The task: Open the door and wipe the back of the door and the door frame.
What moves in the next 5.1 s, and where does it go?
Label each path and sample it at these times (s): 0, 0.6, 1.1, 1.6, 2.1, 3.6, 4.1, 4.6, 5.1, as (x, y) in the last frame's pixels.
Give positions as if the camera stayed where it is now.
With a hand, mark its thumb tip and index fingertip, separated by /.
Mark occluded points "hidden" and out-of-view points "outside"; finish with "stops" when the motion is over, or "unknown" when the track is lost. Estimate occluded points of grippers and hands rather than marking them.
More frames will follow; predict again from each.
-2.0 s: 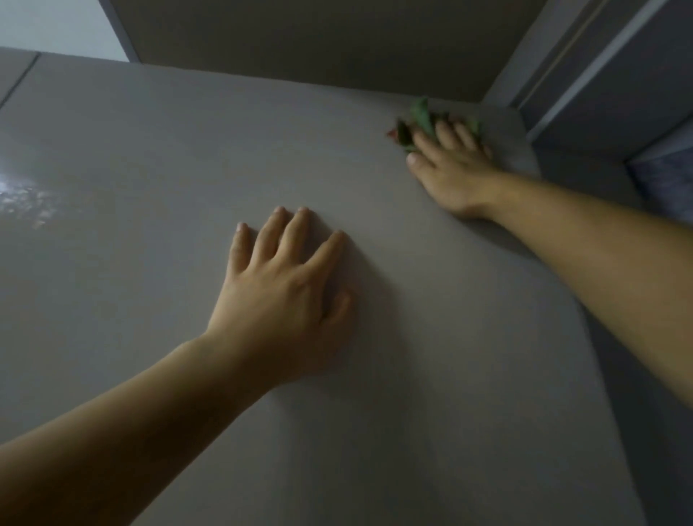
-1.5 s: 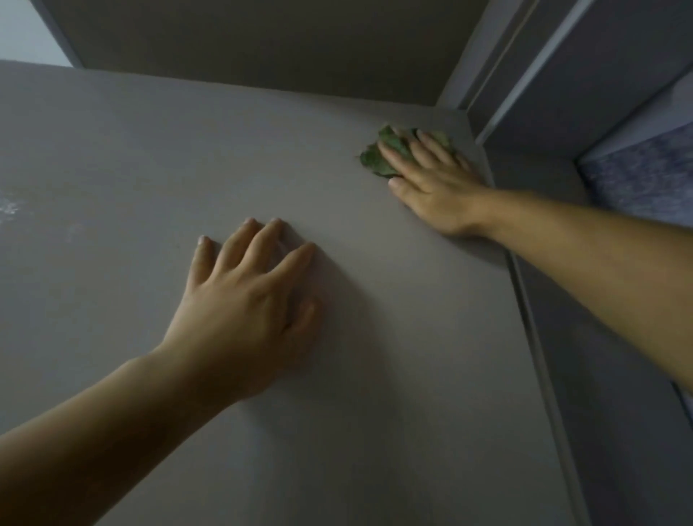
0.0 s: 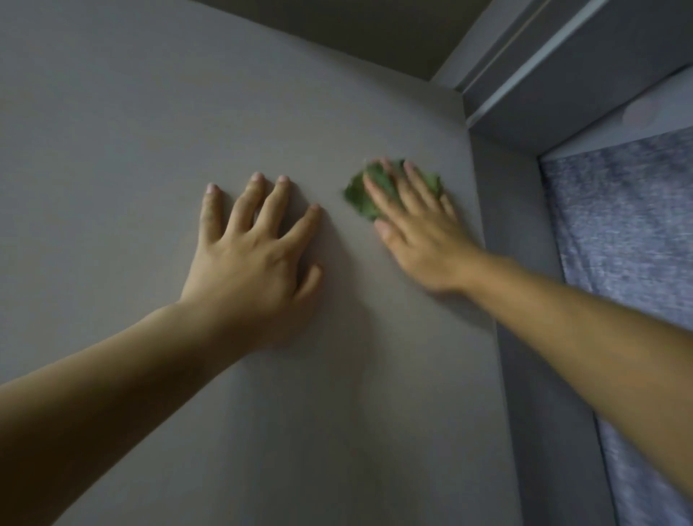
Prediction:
green cleaning cloth: (392, 190) (393, 129) (325, 133) (217, 175) (130, 171) outside outside outside outside
left hand: (319, 263)/(309, 212) (296, 271)/(278, 214) (216, 262)/(200, 202) (113, 256)/(120, 190) outside outside outside outside outside
right hand: (379, 217)/(371, 171) (367, 152)/(373, 119) (296, 163)/(303, 121) (192, 217)/(188, 158) (107, 212)/(105, 150) outside outside outside outside

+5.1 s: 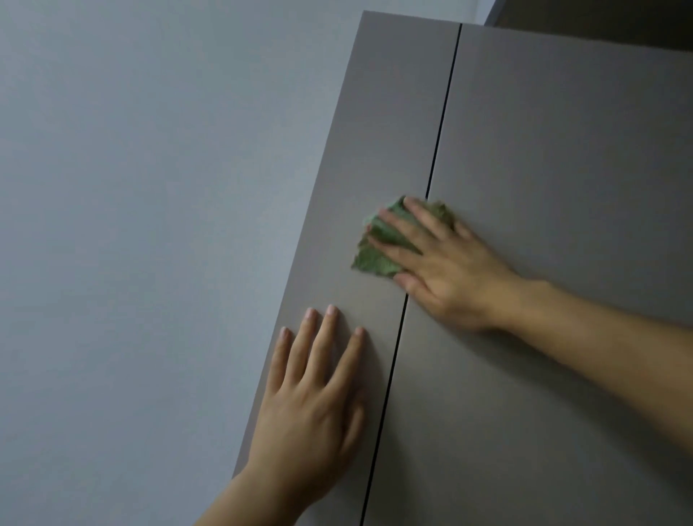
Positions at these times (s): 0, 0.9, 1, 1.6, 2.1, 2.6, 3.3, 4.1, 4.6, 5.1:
green cleaning cloth: (400, 235) (508, 233) (520, 228) (552, 293) (631, 312) outside outside outside outside outside
left hand: (355, 395)/(354, 332) (400, 397)/(389, 337) (407, 397)/(395, 338) (513, 410)/(496, 351) (552, 408)/(531, 348) (652, 443)/(627, 378) outside outside outside outside
right hand: (396, 271)/(375, 231) (492, 269)/(477, 220) (497, 267)/(490, 214) (548, 342)/(524, 288) (636, 355)/(602, 301) outside outside outside outside outside

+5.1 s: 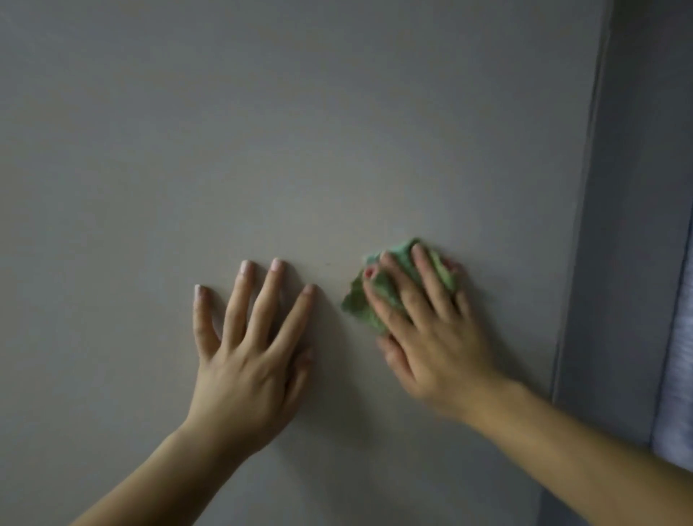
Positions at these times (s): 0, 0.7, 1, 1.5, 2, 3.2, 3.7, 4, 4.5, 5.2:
green cleaning cloth: (398, 284) (310, 182) (214, 263) (121, 210) (26, 172) outside outside (32, 311) (99, 369) (248, 274)
left hand: (301, 346)/(298, 287) (168, 336)/(159, 275) (98, 351)/(81, 279) outside outside outside outside outside (19, 504)/(27, 425) (160, 480)/(169, 405)
right hand: (381, 329)/(372, 269) (290, 228)/(289, 163) (215, 307)/(182, 251) (124, 258)/(83, 199) (25, 223)/outside outside outside (26, 360)/outside (98, 417)/(61, 373) (233, 322)/(220, 259)

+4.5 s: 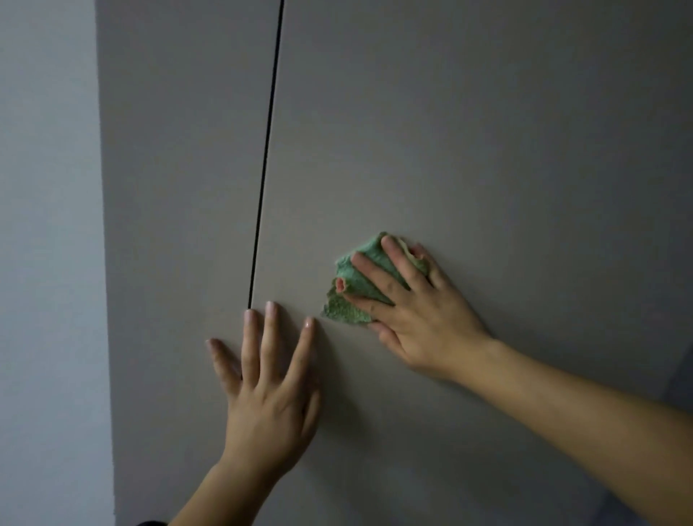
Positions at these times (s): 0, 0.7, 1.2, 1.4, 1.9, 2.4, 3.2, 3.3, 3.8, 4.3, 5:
green cleaning cloth: (374, 279) (525, 210) (487, 152) (521, 231) (568, 284) (626, 294) outside (654, 355) (596, 335) (520, 353) (562, 324)
left hand: (309, 380)/(302, 320) (420, 371)/(426, 314) (451, 364)/(454, 308) (455, 367)/(456, 308) (507, 375)/(513, 320) (526, 378)/(525, 326) (556, 396)/(562, 346) (551, 400)/(555, 352) (517, 411)/(516, 361) (474, 427)/(477, 377) (457, 438)/(456, 395)
right hand: (370, 318)/(342, 279) (496, 250)/(505, 193) (470, 197)/(464, 140) (501, 269)/(507, 218) (548, 315)/(551, 273) (607, 323)/(609, 282) (659, 317)/(675, 278) (630, 375)/(634, 338) (568, 364)/(582, 320) (502, 383)/(507, 341) (532, 353)/(535, 303)

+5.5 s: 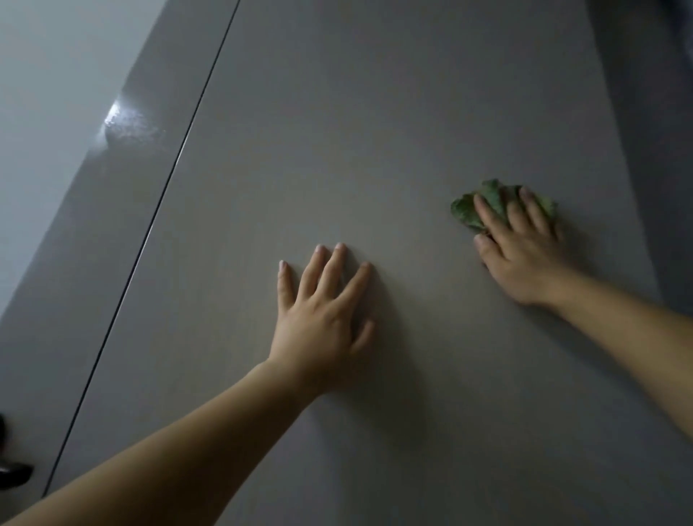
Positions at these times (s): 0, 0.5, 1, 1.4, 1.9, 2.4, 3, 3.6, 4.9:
green cleaning cloth: (502, 207) (517, 262) (324, 212) (293, 195) (190, 225) (123, 194) (170, 253) (296, 239) (83, 254)
left hand: (373, 317)/(366, 264) (372, 316)/(365, 265) (228, 316)/(228, 262) (198, 330)/(210, 281) (147, 337)/(162, 285) (136, 348)/(144, 290) (132, 352)/(142, 295) (199, 379)/(196, 315) (151, 511)/(153, 439)
right hand: (479, 233)/(480, 194) (483, 297)/(490, 259) (306, 238)/(302, 197) (272, 222)/(269, 183) (180, 250)/(167, 212) (110, 215)/(104, 186) (156, 286)/(147, 252) (272, 275)/(280, 231) (71, 288)/(59, 254)

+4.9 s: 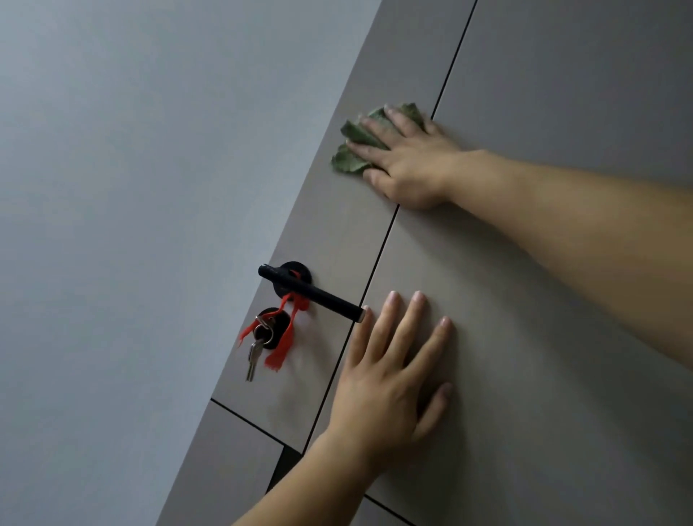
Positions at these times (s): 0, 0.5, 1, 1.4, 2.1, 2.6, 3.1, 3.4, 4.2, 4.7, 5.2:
green cleaning cloth: (376, 139) (458, 192) (368, 243) (496, 182) outside outside outside outside outside outside outside
left hand: (442, 381)/(437, 320) (439, 394)/(433, 331) (424, 423)/(419, 357) (441, 411)/(430, 344) (502, 379)/(480, 312) (612, 411)/(598, 341) (687, 448)/(679, 374) (687, 450)/(677, 373) (686, 459)/(678, 373) outside outside
right hand: (365, 169)/(350, 137) (452, 233)/(422, 193) (378, 274)/(341, 261) (474, 219)/(457, 177) (683, 279)/(654, 222) outside outside outside outside outside outside

